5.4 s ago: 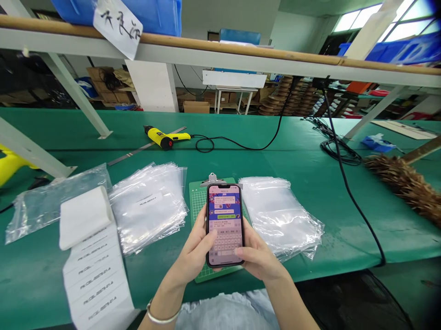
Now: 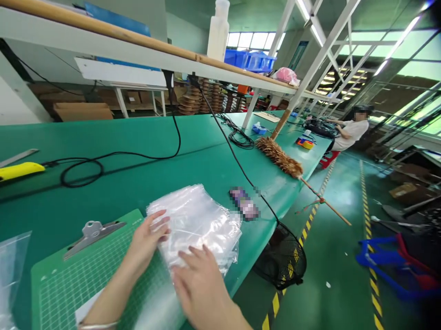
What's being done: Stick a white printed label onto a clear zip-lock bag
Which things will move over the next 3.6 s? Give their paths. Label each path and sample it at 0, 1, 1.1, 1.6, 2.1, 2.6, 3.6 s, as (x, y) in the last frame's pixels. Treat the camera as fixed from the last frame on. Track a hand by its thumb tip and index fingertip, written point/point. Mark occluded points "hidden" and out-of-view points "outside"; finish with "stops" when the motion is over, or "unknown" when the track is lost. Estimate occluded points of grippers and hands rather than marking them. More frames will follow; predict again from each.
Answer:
clear zip-lock bag: (193, 229) (100, 319) (102, 319) (106, 313) (107, 314) (108, 312) (112, 310)
left hand: (163, 227)/(159, 218) (59, 315)/(54, 278) (60, 320)/(53, 278) (68, 313)/(61, 273) (63, 317)/(58, 276) (62, 316)/(59, 276) unknown
right hand: (171, 286)/(166, 275) (116, 266)/(111, 248) (117, 265)/(112, 247) (118, 264)/(115, 244) (117, 261)/(114, 242) (114, 262)/(114, 242) unknown

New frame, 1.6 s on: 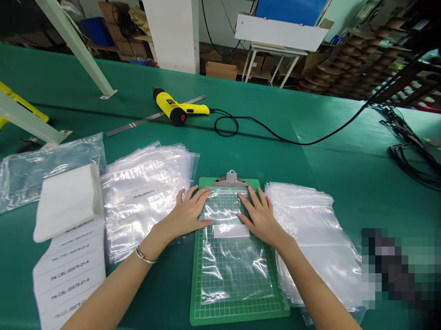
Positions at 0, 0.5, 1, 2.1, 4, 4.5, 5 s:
white printed label: hidden hidden hidden outside hidden (184, 291) (233, 263)
strip of white labels on backing paper: (70, 243) (70, 243) (70, 243) (6, 311) hidden (66, 244) (66, 244)
left hand: (213, 220)/(214, 192) (212, 221)/(212, 192) (212, 220)/(213, 192) outside unknown
right hand: (240, 213)/(239, 194) (240, 210)/(239, 193) (240, 210)/(239, 193) outside unknown

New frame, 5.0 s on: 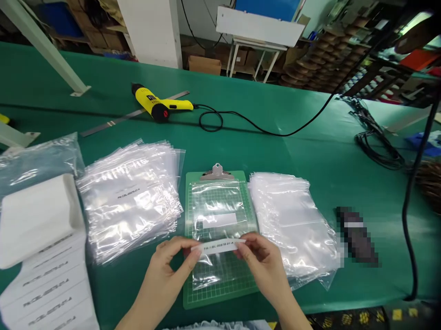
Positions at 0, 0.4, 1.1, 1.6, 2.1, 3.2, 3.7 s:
white printed label: (219, 247) (235, 218) (235, 218) (221, 220) stops
left hand: (198, 249)/(199, 238) (212, 244)/(208, 201) (210, 250)/(210, 204) (209, 253)/(206, 201) (208, 253)/(206, 201) (213, 244)/(218, 214) (214, 246)/(224, 222)
right hand: (238, 240)/(236, 244) (246, 222)/(247, 224) (245, 217)/(248, 221) (230, 217)/(234, 221) (229, 216)/(232, 219) (229, 215)/(232, 221) (237, 213)/(237, 203)

